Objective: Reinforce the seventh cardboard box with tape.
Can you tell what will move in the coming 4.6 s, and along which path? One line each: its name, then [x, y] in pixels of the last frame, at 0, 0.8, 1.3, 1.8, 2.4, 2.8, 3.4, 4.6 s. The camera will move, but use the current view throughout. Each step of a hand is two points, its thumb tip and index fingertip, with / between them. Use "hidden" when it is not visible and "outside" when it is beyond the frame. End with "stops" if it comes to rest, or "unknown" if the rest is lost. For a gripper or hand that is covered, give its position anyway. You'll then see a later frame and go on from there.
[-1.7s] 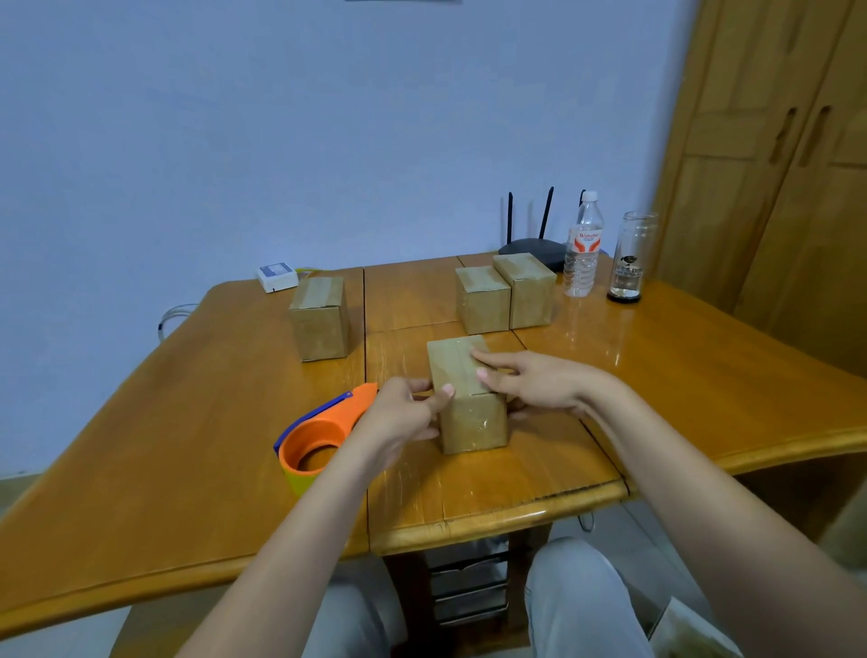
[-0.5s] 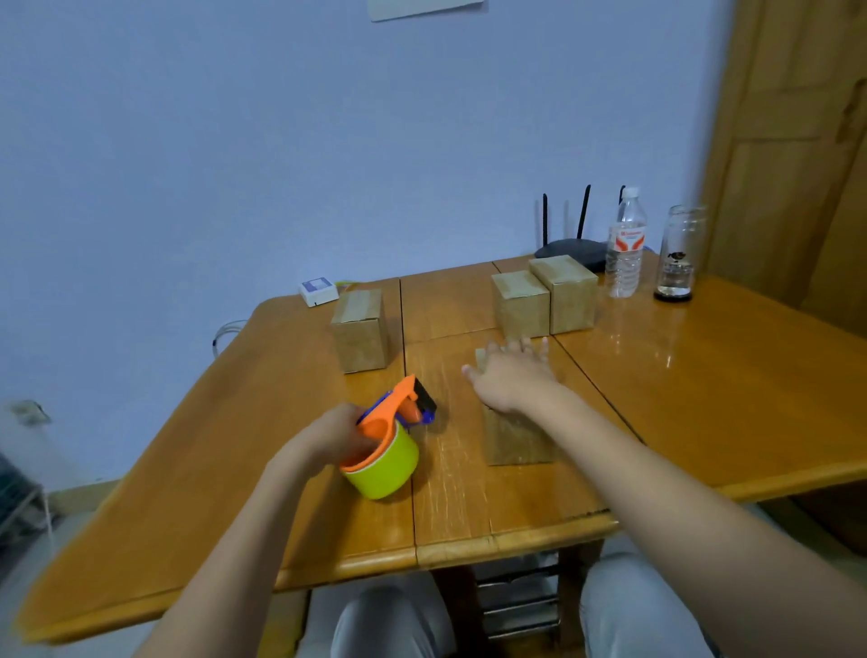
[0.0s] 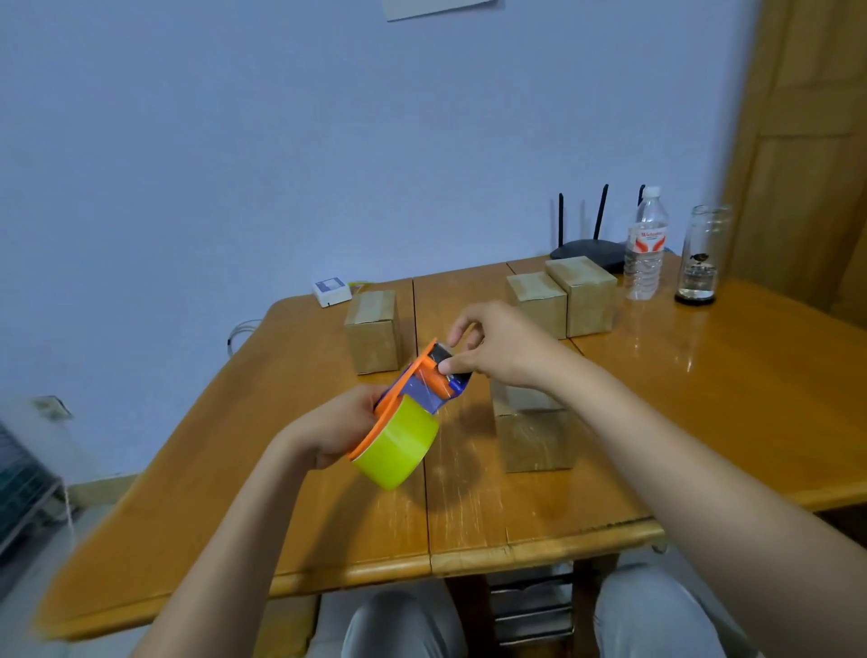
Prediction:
orange tape dispenser with yellow-green roll: [406, 417] [407, 431] [351, 438] [381, 425] [417, 419] [426, 434] [430, 436] [403, 435]
left hand: [414, 425]/[420, 419] [393, 427]/[396, 433] [352, 437]/[360, 429] [376, 416]/[386, 401] [388, 410]/[411, 391] [397, 433]/[419, 405] [405, 440]/[427, 405] [374, 441]/[396, 411]
right hand: [439, 366]/[452, 347] [462, 376]/[479, 372] [539, 367]/[530, 371] [581, 382]/[557, 378] [597, 395]/[597, 403] [594, 419]/[596, 423] [605, 396]/[615, 398] [489, 445]/[491, 375]

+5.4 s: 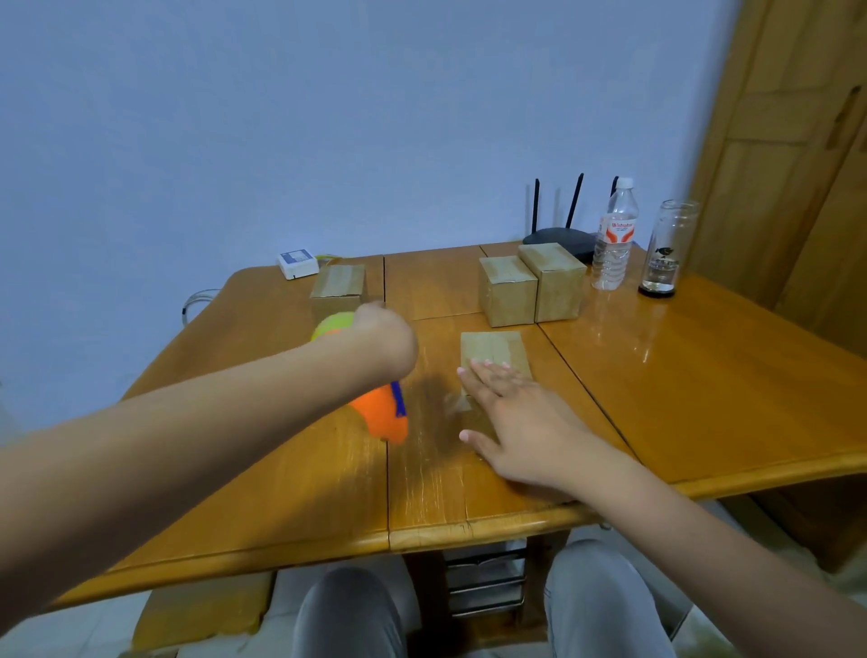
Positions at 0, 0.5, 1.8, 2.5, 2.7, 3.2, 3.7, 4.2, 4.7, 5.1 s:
small brown cardboard box: [496, 377] [496, 377] [500, 393] stops
orange tape dispenser with yellow-green roll: [366, 384] [354, 422] [348, 430] stops
left hand: [390, 356]/[397, 356] [331, 411]/[333, 403] [462, 396]/[459, 394] [462, 403]/[473, 377] [466, 413]/[474, 380] [475, 413]/[473, 384] [475, 406]/[474, 382] [478, 408]/[471, 384] [469, 403]/[472, 384] [479, 429]/[475, 396]
right hand: [456, 424]/[458, 354] [454, 394]/[454, 360] [530, 392]/[517, 390] [538, 399]/[513, 370] [534, 408]/[515, 372] [526, 412]/[514, 374] [526, 406]/[517, 374] [528, 405]/[519, 377] [531, 405]/[518, 375] [522, 427]/[515, 376]

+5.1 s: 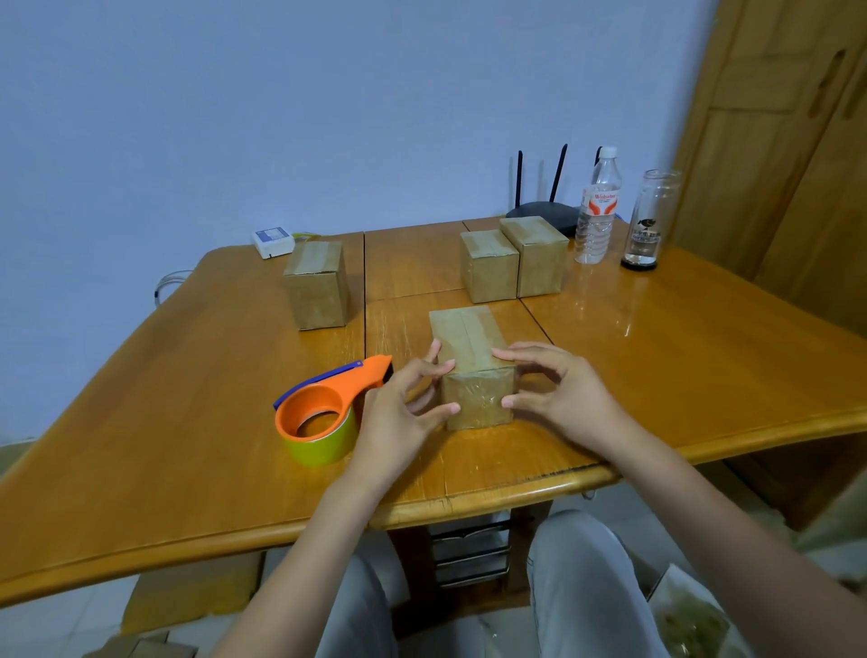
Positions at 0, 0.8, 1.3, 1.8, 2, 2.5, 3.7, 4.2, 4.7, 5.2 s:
small brown cardboard box: [473, 368] [475, 370] [474, 368] [475, 370] [476, 369] [470, 376] [464, 257] [440, 258] [428, 269] [446, 243]
left hand: [459, 405]/[453, 372] [462, 363]/[453, 375] [473, 386]/[449, 366] [467, 374]/[450, 368] [462, 369]/[453, 375] [452, 375]/[439, 364] [467, 275]/[405, 251] [430, 256]/[412, 245] [421, 269]/[411, 264] [433, 247]/[418, 251]
right hand: [502, 402]/[494, 350] [487, 367]/[492, 360] [475, 385]/[493, 360] [482, 372]/[498, 364] [488, 368]/[501, 368] [497, 370]/[504, 332] [474, 292]/[499, 242] [432, 293]/[466, 245] [448, 271]/[445, 257] [515, 241]/[530, 226]

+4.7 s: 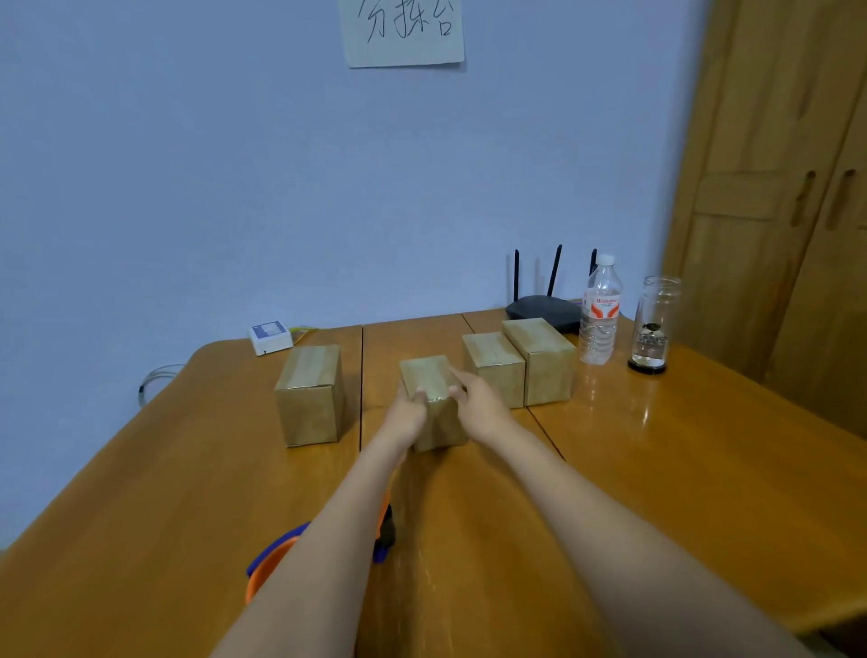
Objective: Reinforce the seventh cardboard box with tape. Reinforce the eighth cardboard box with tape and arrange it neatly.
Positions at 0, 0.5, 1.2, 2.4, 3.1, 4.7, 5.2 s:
small brown cardboard box: [433, 402] [450, 366] [448, 377] stops
larger brown cardboard box: [310, 393] [310, 393] [317, 395] [469, 442] [498, 508] [500, 533] [500, 533]
left hand: [423, 383]/[413, 375] [435, 355]/[419, 356] [330, 347]/[325, 345] [451, 415]/[439, 445] [370, 465]/[371, 457] unknown
right hand: [452, 385]/[448, 367] [520, 347]/[533, 331] [412, 329]/[431, 304] [473, 405]/[471, 407] [449, 415]/[481, 387] [390, 457]/[411, 458] [436, 433]/[449, 434]

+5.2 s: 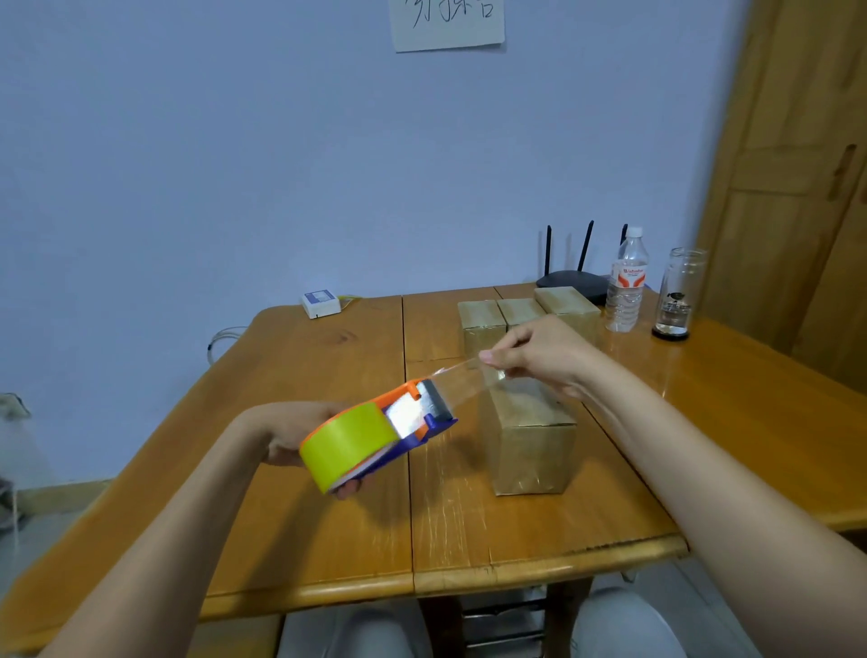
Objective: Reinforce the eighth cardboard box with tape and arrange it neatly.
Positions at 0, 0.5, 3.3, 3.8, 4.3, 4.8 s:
orange tape dispenser with yellow-green roll: hidden [368, 421] [409, 448] [404, 450] [404, 452] [369, 456]
right hand: [477, 361]/[487, 364] [522, 371]/[507, 376] [585, 425]/[595, 424] [530, 358]/[524, 338] [485, 474]/[489, 390] [484, 461]/[489, 387]

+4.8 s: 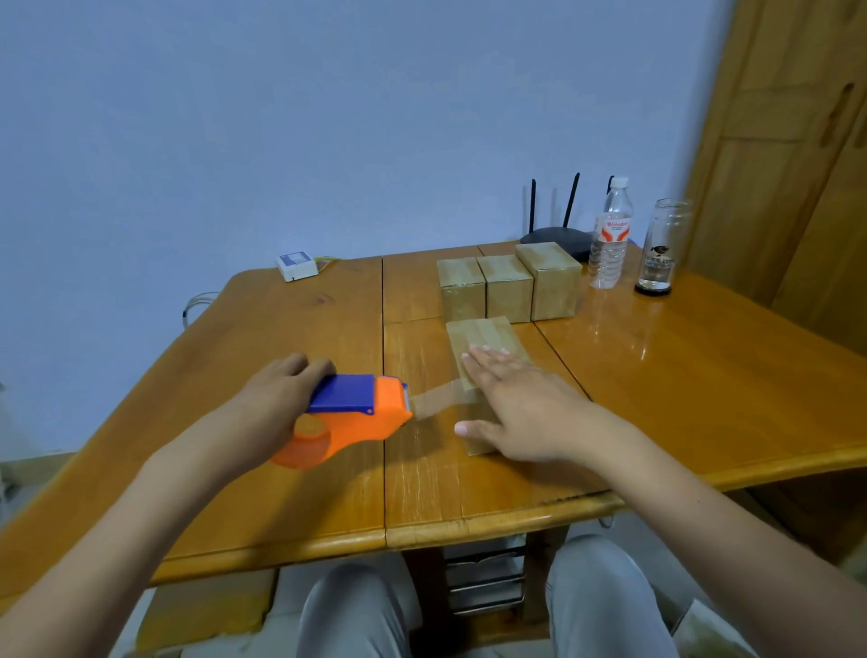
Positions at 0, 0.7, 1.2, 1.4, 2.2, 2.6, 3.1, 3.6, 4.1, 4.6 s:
orange tape dispenser with yellow-green roll: [343, 418] [411, 397] [418, 395] [393, 419] [349, 425] [341, 424] stops
left hand: [312, 420]/[334, 411] [413, 359]/[436, 347] [436, 343]/[434, 341] [406, 410]/[393, 413] [340, 426]/[340, 389] [449, 369]/[450, 367] [459, 382]/[454, 378] [437, 377]/[440, 352] [451, 401]/[461, 366] [457, 414]/[463, 369]
right hand: [454, 419]/[461, 345] [450, 424]/[459, 343] [450, 424]/[457, 345] [452, 424]/[459, 345] [501, 323]/[475, 313] [534, 350]/[522, 367] [529, 385]/[512, 387] [541, 365]/[536, 337] [528, 408]/[511, 359] [527, 418]/[510, 362]

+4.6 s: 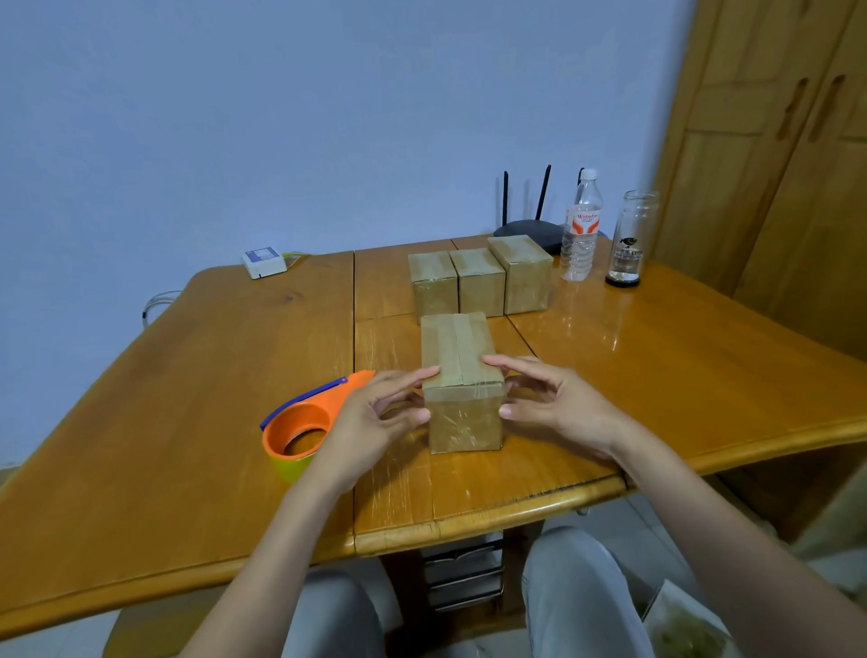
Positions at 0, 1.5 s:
left hand: [429, 413]/[434, 366] [441, 399]/[436, 375]
right hand: [500, 414]/[482, 357] [487, 400]/[478, 354]

